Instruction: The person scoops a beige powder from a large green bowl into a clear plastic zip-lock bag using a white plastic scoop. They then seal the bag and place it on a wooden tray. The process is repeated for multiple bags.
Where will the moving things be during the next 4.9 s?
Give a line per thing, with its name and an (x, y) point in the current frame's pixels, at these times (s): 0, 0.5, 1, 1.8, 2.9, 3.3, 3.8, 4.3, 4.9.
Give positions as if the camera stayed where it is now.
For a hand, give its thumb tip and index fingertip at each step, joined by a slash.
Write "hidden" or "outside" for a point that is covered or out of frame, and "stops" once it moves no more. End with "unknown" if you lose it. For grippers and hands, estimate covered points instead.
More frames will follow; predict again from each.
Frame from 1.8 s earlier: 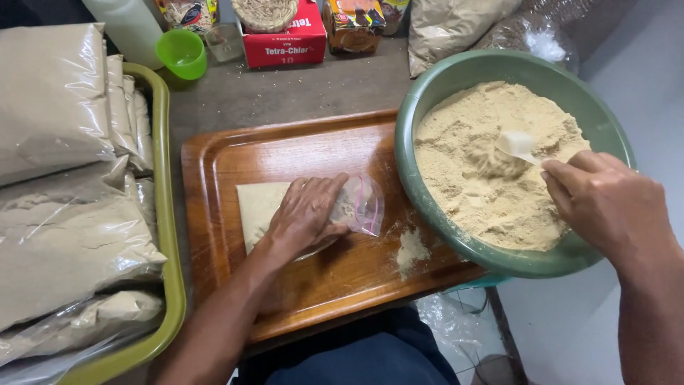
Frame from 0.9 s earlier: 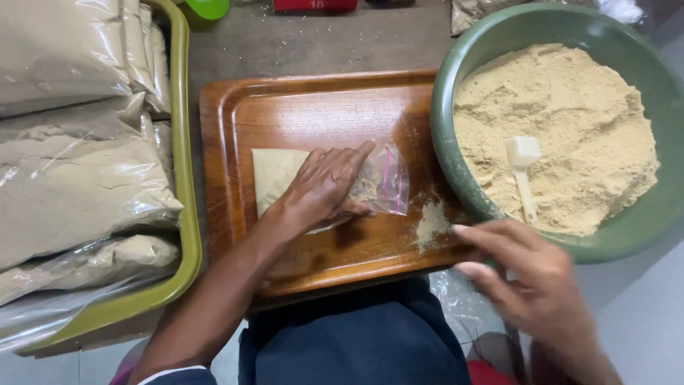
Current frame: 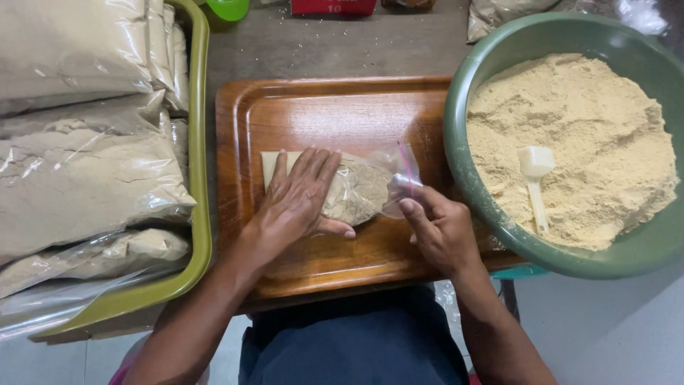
white plastic scoop: (535, 180) (535, 180) (535, 180) (535, 180) (535, 180) (540, 178) (566, 149) (517, 163) (534, 158)
left hand: (349, 242)/(339, 158) (353, 154)/(356, 141) (380, 187)/(369, 149) (365, 209)/(369, 151) (382, 209)/(379, 134) stops
right hand: (401, 197)/(393, 189) (383, 201)/(382, 163) (404, 196)/(393, 185) (348, 216)/(357, 161) (528, 220)/(556, 217) (542, 218)/(548, 199) (593, 173)/(601, 184) (549, 180)/(548, 180) (562, 166)/(550, 180)

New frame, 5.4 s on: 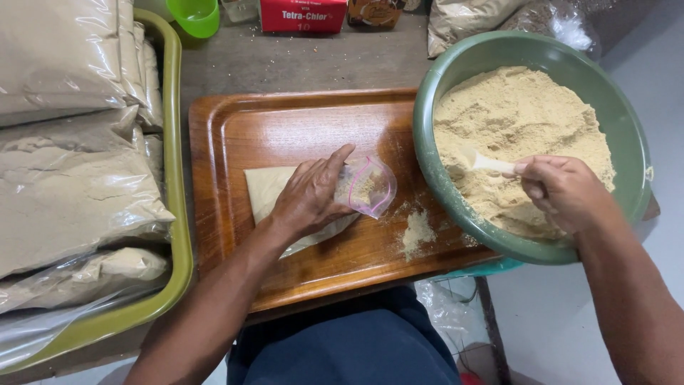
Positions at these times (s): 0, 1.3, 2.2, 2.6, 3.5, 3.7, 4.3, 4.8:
white plastic scoop: (485, 163) (389, 185) (376, 185) (366, 193) (372, 193) (358, 199) (358, 197) (359, 190)
left hand: (353, 217)/(349, 147) (353, 215)/(349, 149) (358, 218)/(350, 147) (363, 221)/(354, 155) (447, 333)/(471, 327) (343, 180)/(333, 156) (377, 191)/(353, 153) (335, 178)/(335, 170)
right hand: (522, 169)/(530, 195) (432, 173)/(420, 190) (414, 217)/(403, 204) (396, 224)/(390, 214) (396, 229)/(389, 215) (387, 229)/(378, 216) (368, 222)/(363, 215) (385, 218)/(378, 206)

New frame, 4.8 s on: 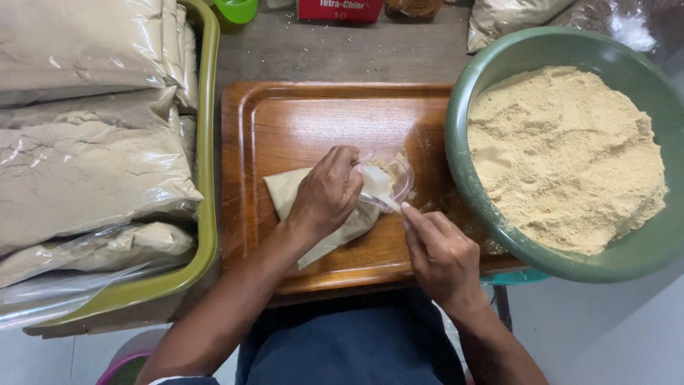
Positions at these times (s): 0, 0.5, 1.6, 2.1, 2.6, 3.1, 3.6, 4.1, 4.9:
white plastic scoop: (382, 190) (545, 164) (525, 164) (496, 164) (405, 177) (403, 185) (522, 144) (491, 163) (520, 153)
left hand: (357, 175)/(358, 167) (365, 169)/(365, 162) stops
right hand: (405, 221)/(400, 208) (588, 191)/(582, 181) (573, 165)/(570, 184) (557, 168)/(539, 179) (440, 205)/(434, 196) (445, 230)/(431, 214) (550, 179)/(554, 167) (526, 176)/(514, 170) (581, 161)/(560, 164)

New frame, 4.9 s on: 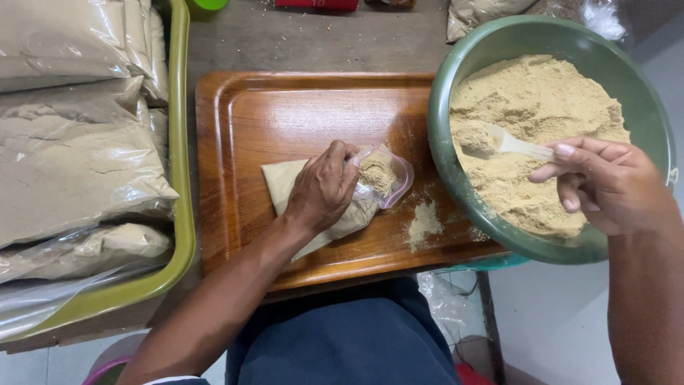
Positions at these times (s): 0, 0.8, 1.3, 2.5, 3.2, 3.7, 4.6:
white plastic scoop: (506, 143) (393, 174) (390, 175) (498, 165) stops
small zip-lock bag of powder: (336, 195) (336, 195) (336, 195) (340, 196) (338, 200) (339, 178) (328, 169)
left hand: (358, 161)/(356, 157) (358, 161)/(353, 162) (357, 161)/(353, 162) (374, 158)/(360, 155) (398, 168)/(398, 168) (328, 104)/(334, 114) (307, 99)/(314, 95)
right hand: (564, 150)/(545, 154) (432, 199)/(427, 184) (436, 219)/(420, 202) (387, 223)/(395, 192) (399, 204)/(401, 203) (365, 149)/(388, 113) (371, 90)/(355, 96)

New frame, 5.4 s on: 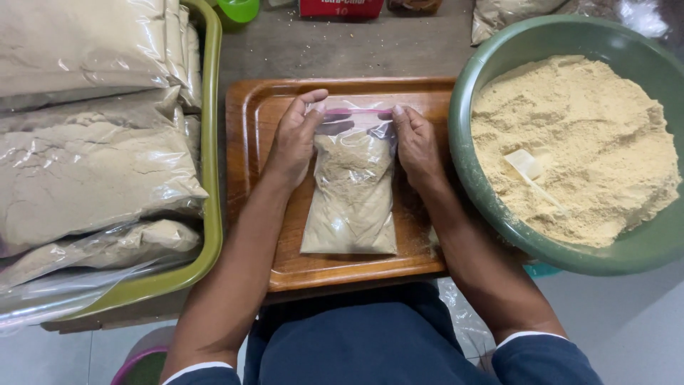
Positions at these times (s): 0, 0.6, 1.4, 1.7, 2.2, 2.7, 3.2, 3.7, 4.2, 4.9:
left hand: (323, 104)/(325, 90) (324, 120)/(331, 121) (327, 119)/(336, 127) (334, 123)/(336, 125) (315, 106)/(333, 126) (320, 109)/(333, 125) (328, 112)/(345, 123) (315, 111)/(329, 116) (315, 115)/(318, 112) (332, 127)/(334, 125)
right hand: (395, 103)/(378, 112) (393, 107)/(378, 118) (393, 107)/(378, 116) (390, 110)/(381, 119) (382, 114)/(378, 125) (383, 111)/(378, 124) (373, 120)/(367, 122) (380, 115)/(370, 124) (385, 115)/(377, 127) (382, 112)/(373, 123)

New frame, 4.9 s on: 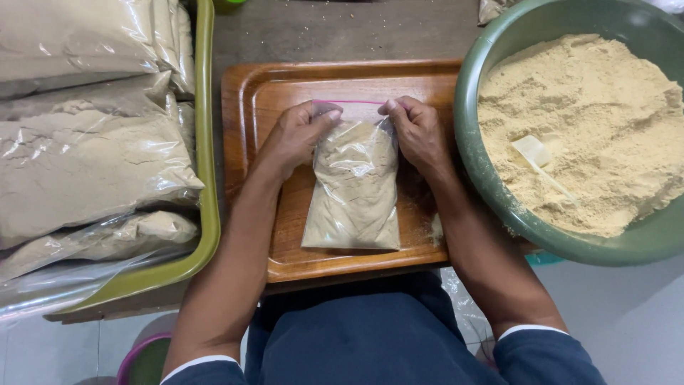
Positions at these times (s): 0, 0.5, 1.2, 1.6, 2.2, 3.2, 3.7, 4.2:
left hand: (337, 114)/(340, 112) (340, 109)/(348, 107) (331, 105)/(342, 105) (327, 105)/(339, 104) (330, 94)/(336, 91) (334, 99)/(326, 84) (330, 102)/(320, 83) (332, 104)/(324, 89)
right hand: (389, 98)/(380, 110) (390, 97)/(381, 110) (376, 122)/(382, 95) (384, 117)/(388, 100) (394, 96)/(389, 99) (398, 96)/(398, 99) stops

